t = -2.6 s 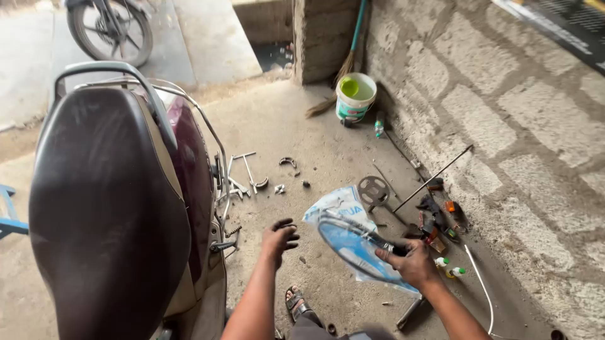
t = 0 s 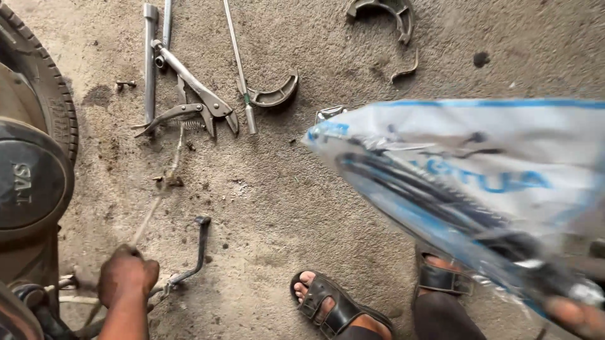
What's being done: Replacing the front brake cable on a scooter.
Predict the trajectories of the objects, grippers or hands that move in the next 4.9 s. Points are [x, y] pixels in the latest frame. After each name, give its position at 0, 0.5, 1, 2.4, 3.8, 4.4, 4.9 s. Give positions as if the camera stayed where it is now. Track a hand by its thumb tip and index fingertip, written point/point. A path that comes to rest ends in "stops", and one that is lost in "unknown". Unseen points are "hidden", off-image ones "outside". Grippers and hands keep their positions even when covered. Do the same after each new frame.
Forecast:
blue and clear plastic cable packet: hidden [441, 191] [427, 180] [407, 179] outside hidden hidden
new black brake cable: hidden [444, 196] [428, 185] [411, 186] outside hidden hidden
old dusty brake cable: [142, 234] [196, 255] [199, 259] [242, 237] hidden hidden hidden
left hand: [145, 266]/[132, 259] [182, 284]/[176, 274] [186, 298]/[179, 288] [237, 228]/[244, 235] outside unknown

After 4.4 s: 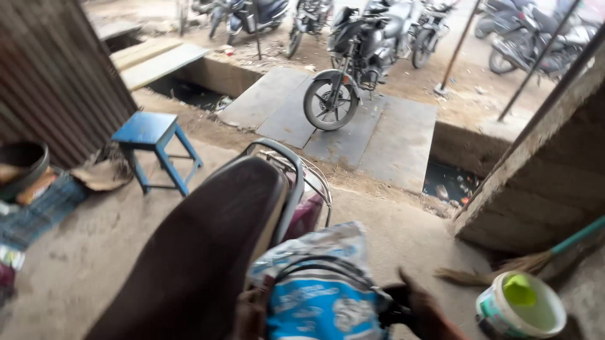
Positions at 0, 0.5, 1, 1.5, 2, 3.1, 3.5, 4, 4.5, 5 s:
blue and clear plastic cable packet: [317, 288] outside outside outside hidden hidden hidden hidden hidden hidden
new black brake cable: [321, 266] outside outside outside hidden hidden hidden hidden hidden hidden
left hand: [267, 281]/[267, 296] outside outside unknown
right hand: [401, 268]/[377, 295] [368, 325]/[349, 338] outside outside outside unknown

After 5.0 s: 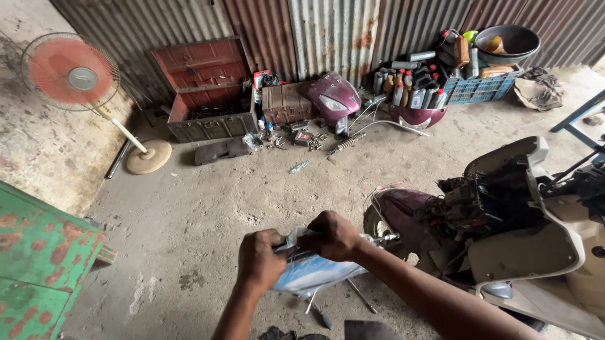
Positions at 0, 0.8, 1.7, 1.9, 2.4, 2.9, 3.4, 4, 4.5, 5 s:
blue and clear plastic cable packet: [312, 269] [255, 276] [240, 304] [294, 325] [332, 324] outside [288, 309] [262, 286] [268, 296] [268, 321]
new black brake cable: [307, 257] [286, 249] [286, 237] [287, 286] [324, 246] [255, 306] [225, 284] [274, 244] [283, 262] [277, 290]
left hand: [287, 249]/[284, 240] [199, 249]/[199, 245] [183, 286]/[176, 292] [236, 257]/[253, 244] [321, 250]/[325, 264] [264, 215]/[278, 216] [104, 143]/[116, 126] [195, 289]/[193, 283] [205, 301]/[210, 292] [224, 291]/[228, 299]
right hand: [299, 238]/[314, 247] [379, 237]/[365, 219] [466, 75]/[445, 84] [283, 227]/[278, 230] [337, 221]/[327, 219] [311, 284]/[298, 237] [323, 297]/[323, 238] [297, 270]/[314, 219] [313, 261]/[314, 264] [302, 296]/[311, 294]

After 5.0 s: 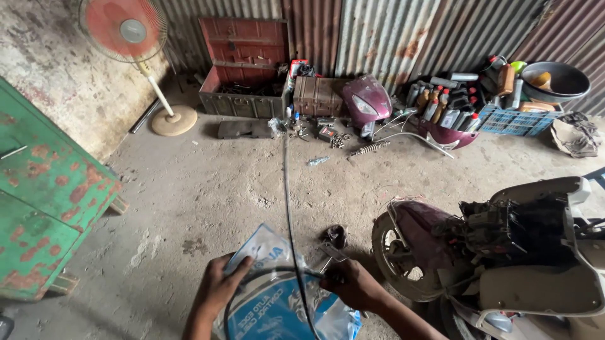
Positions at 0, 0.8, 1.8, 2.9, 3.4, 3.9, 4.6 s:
blue and clear plastic cable packet: [284, 297] [285, 299] [281, 272] [226, 314] hidden hidden outside
new black brake cable: [298, 272] [285, 269] [287, 225] [267, 254] [318, 168] [292, 162] [263, 221]
left hand: [250, 260]/[250, 268] [249, 256]/[248, 270] [232, 303]/[244, 301] [185, 328]/outside unknown
right hand: [321, 283]/[329, 285] [319, 278]/[326, 288] [328, 219]/[327, 233] [334, 228]/[330, 237] [346, 105]/[341, 112] [292, 100]/[297, 112] [268, 209]/[268, 213]

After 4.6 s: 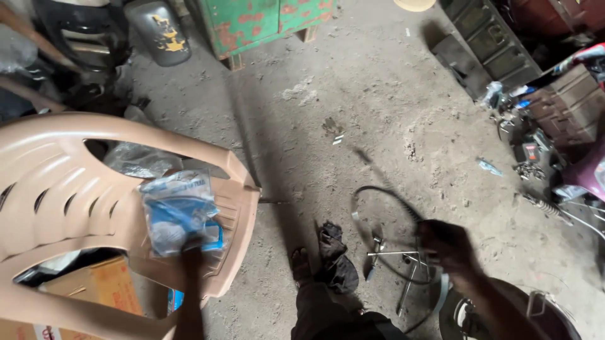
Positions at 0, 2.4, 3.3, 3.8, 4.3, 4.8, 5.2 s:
blue and clear plastic cable packet: [180, 213] hidden [173, 232] hidden hidden hidden hidden
new black brake cable: [402, 231] hidden hidden hidden hidden [426, 232] [407, 277]
right hand: [421, 231]/[414, 232] [314, 233]/[316, 233] [320, 235]/[315, 225] unknown

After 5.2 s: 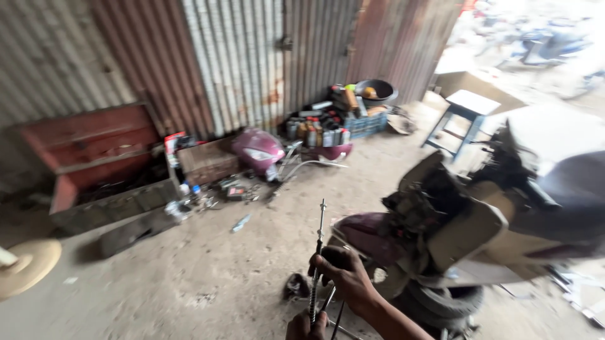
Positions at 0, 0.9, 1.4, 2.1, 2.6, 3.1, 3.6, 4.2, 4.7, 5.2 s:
new black brake cable: [317, 283] outside [352, 333] [244, 258] [239, 201] [249, 157] [253, 131] [257, 128] [271, 128] [300, 124]
left hand: [321, 313]/[320, 315] [367, 329]/outside [327, 315]/outside [250, 250]/[247, 258] [240, 191]/[236, 197] [254, 147]/[251, 150] [260, 128]/[260, 132] [264, 122]/[267, 125] [282, 126]/[286, 130] [309, 123]/[312, 126]
right hand: [314, 255]/[317, 266] [433, 301]/[437, 311] [441, 325]/[437, 305] [268, 231]/[269, 228] [256, 188]/[254, 184] [264, 159]/[267, 163] [267, 125]/[269, 125] [280, 128]/[276, 136] [287, 127]/[287, 128] [315, 122]/[317, 126]

